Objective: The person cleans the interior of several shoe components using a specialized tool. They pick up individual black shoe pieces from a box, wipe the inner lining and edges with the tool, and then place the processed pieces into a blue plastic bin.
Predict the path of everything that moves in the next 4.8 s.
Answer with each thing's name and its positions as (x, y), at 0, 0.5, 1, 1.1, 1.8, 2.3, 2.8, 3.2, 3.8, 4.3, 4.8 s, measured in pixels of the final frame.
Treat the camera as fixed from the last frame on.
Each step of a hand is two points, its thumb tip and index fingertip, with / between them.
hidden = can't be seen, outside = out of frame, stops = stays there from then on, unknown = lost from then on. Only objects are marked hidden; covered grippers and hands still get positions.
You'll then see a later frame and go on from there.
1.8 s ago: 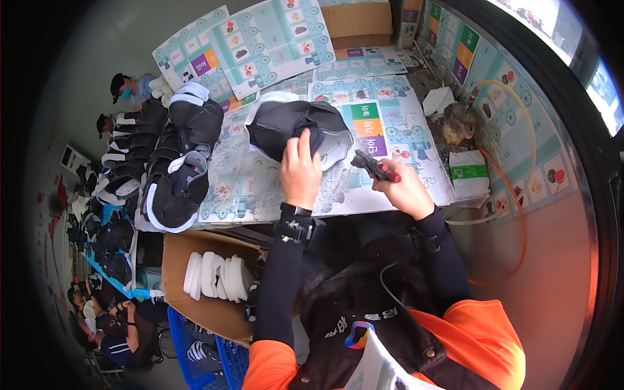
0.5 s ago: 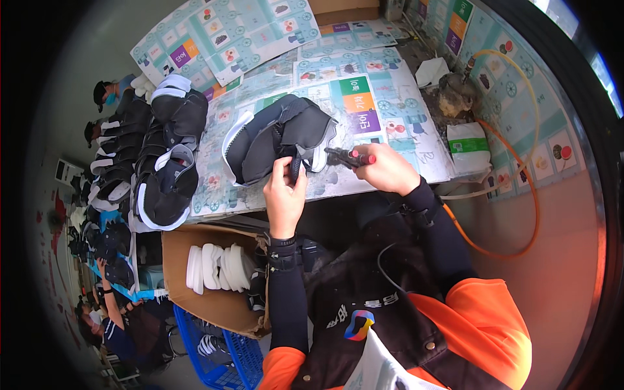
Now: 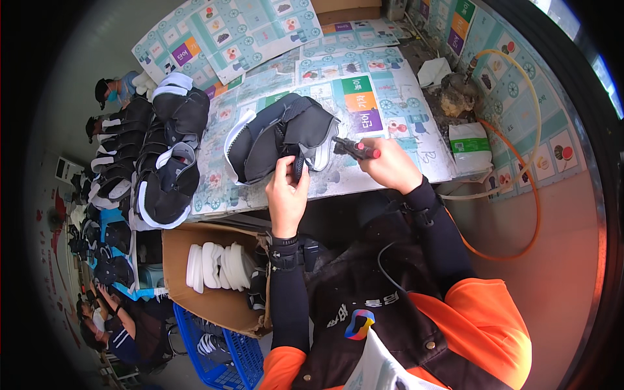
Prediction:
black shoe upper with grey lining: (281, 138) (279, 137) (275, 142) (279, 148) (296, 187) (272, 164) (274, 144) (290, 138) (289, 138) (287, 133) (282, 138)
black and red spray gun with hoses: (355, 149) (351, 158) (405, 134) (422, 138) (422, 138) (422, 138) (408, 135) (409, 135) (387, 167) (403, 159) (391, 193)
left hand: (305, 169)/(295, 159) (304, 165)/(294, 157) (226, 174)/(225, 165) (229, 180)/(225, 168) (239, 202)/(240, 193) (210, 181)/(215, 173) (225, 141)/(232, 137) (258, 120)/(261, 128) (258, 122)/(261, 130) (246, 124)/(249, 129) (255, 115)/(255, 106)
right hand: (363, 160)/(361, 157) (361, 170)/(359, 165) (398, 144)/(407, 124) (370, 147)/(384, 117) (329, 147)/(333, 141) (373, 146)/(380, 134) (403, 153)/(412, 131) (398, 154)/(395, 145) (378, 189)/(374, 182) (392, 181)/(389, 173) (385, 214)/(384, 205)

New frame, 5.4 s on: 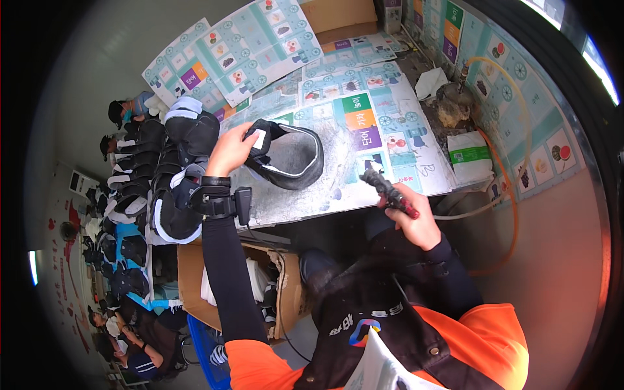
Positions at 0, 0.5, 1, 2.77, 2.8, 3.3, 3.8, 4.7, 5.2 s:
black shoe upper with grey lining: (286, 156) (289, 159) (290, 161) (58, 215) (61, 213) hidden hidden hidden hidden
black and red spray gun with hoses: (388, 193) (374, 211) (361, 227) (411, 133) (414, 133) (398, 118) (391, 141) stops
black shoe upper with white lining: (178, 207) (178, 207) (178, 207) (178, 207) (178, 207) (178, 207) (182, 208) (299, 265) (302, 286)
left hand: (258, 135)/(256, 128) (274, 132)/(280, 124) (272, 137)/(279, 128) (126, 232)/(132, 237) (150, 234)/(154, 235) (204, 252)/(195, 245) (169, 224)/(170, 227) (257, 281)/(252, 273) (295, 286)/(284, 282)
right hand: (389, 213)/(387, 203) (377, 231)/(376, 221) (372, 239)/(369, 230) (418, 154)/(415, 137) (416, 153)/(414, 136) (401, 134)/(402, 118) (383, 180)/(375, 164) (326, 238)/(298, 223) (316, 271)/(306, 258)

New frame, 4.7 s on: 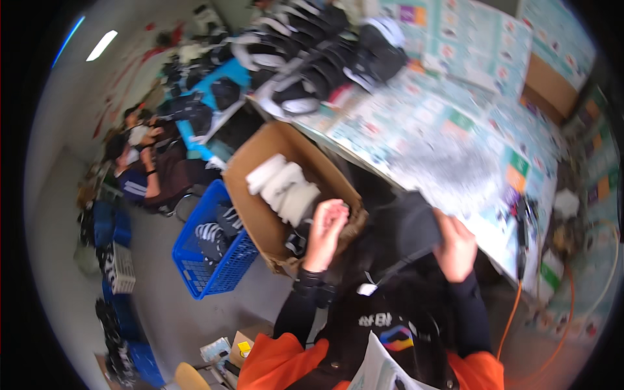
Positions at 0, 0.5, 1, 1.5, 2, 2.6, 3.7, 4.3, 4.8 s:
black and red spray gun with hoses: (523, 216) (523, 216) (523, 216) (523, 216) (523, 216) (523, 216) (520, 203) (510, 211) (500, 213)
black shoe upper with white lining: (398, 239) (382, 254) (373, 267) (373, 265) (381, 260) (378, 214) (455, 151) (461, 155) (460, 154)
left hand: (346, 219)/(345, 207) (366, 250)/(361, 238) (359, 247)/(355, 242) (355, 237)/(351, 237) (354, 232)/(358, 234) (362, 181)/(377, 176) (433, 119)/(434, 122) (438, 121)/(438, 123) (437, 122)/(438, 123)
right hand: (441, 239)/(437, 209) (394, 253)/(397, 236) (393, 249)/(393, 247) (393, 247)/(392, 250) (389, 250)/(382, 229) (441, 195)/(448, 192) (513, 218)/(522, 213) (502, 223)/(500, 218) (496, 225)/(496, 222)

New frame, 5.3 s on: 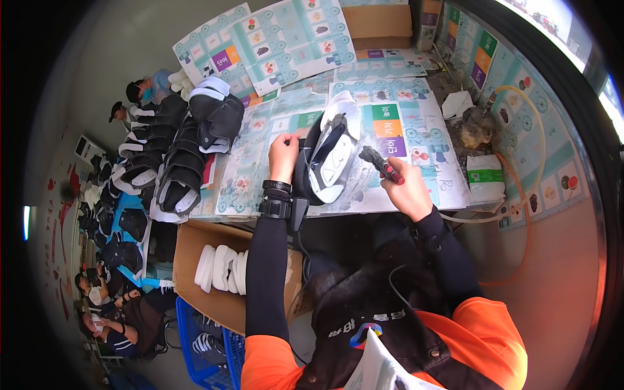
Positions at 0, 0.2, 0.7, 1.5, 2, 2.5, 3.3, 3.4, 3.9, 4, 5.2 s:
black and red spray gun with hoses: (381, 166) (369, 179) (371, 186) (410, 159) (418, 163) (414, 172) (421, 169) (422, 168) (416, 178) (417, 176) (420, 171)
black shoe upper with white lining: (328, 151) (328, 150) (340, 149) (340, 145) (334, 143) (320, 154) stops
left hand: (292, 139)/(294, 139) (293, 138)/(295, 139) (303, 134)/(304, 135) (309, 131)/(306, 135) (307, 131)/(297, 137) (264, 209)/(249, 208) (290, 288)/(285, 289) stops
right hand: (386, 179)/(387, 177) (379, 192)/(378, 187) (385, 196)/(382, 187) (414, 169)/(413, 162) (427, 169)/(425, 153) (420, 179)/(425, 164) (426, 173)/(430, 158) (427, 172)/(432, 158) (412, 183)/(427, 167) (413, 182)/(428, 167) (420, 177)/(436, 157)

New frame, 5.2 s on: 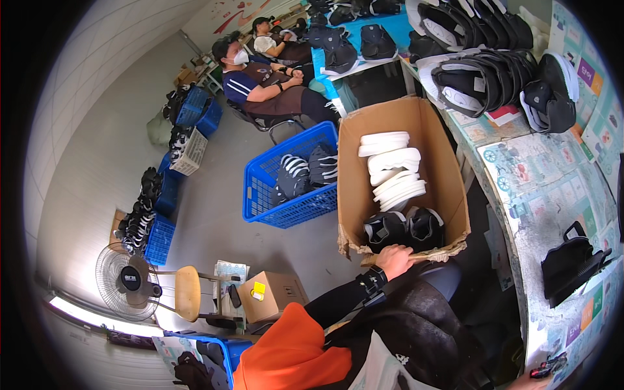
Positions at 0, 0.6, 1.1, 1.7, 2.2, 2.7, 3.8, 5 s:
black and red spray gun with hoses: (549, 367) (549, 367) (547, 365) (547, 364) (546, 364) (546, 365) (552, 378) (545, 351)
left hand: (413, 261)/(408, 256) (413, 258)/(408, 253) (411, 264)/(407, 256) (412, 263)/(408, 257) (410, 262)/(406, 257) (408, 223)/(416, 224) (574, 201)/(559, 198) (577, 226)/(577, 227)
right hand: (542, 364)/(556, 374) (542, 368)/(554, 372) (537, 357)/(549, 371) (538, 361)/(551, 368) (538, 364)/(550, 368) (539, 368)/(548, 372) (541, 385)/(551, 382) (537, 364)/(538, 361)

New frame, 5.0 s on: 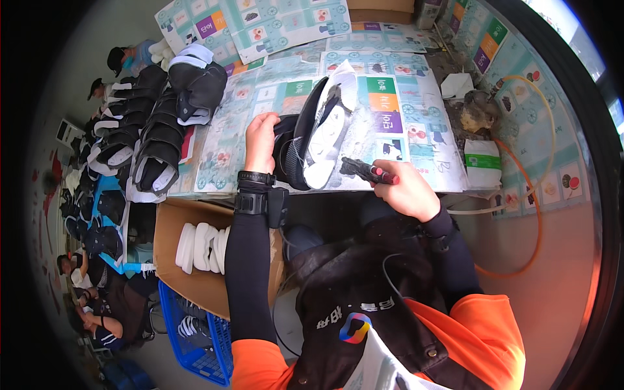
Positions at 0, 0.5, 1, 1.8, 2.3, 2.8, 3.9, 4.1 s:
black and red spray gun with hoses: (369, 173) (382, 153) (420, 131) (397, 147) (399, 149) (403, 147) (315, 226) (315, 226)
left hand: (274, 117)/(278, 114) (276, 120)/(281, 121) (260, 153)/(253, 140) outside (154, 338)/(148, 318) (138, 354)/(129, 340) (274, 273)/(251, 246) (279, 265)/(261, 237)
right hand: (379, 183)/(378, 180) (392, 174)/(386, 148) (420, 144)/(424, 131) (412, 169)/(418, 155) (414, 175)/(418, 164) (411, 168)/(418, 153) (203, 275)/(201, 277) (205, 261)/(203, 269)

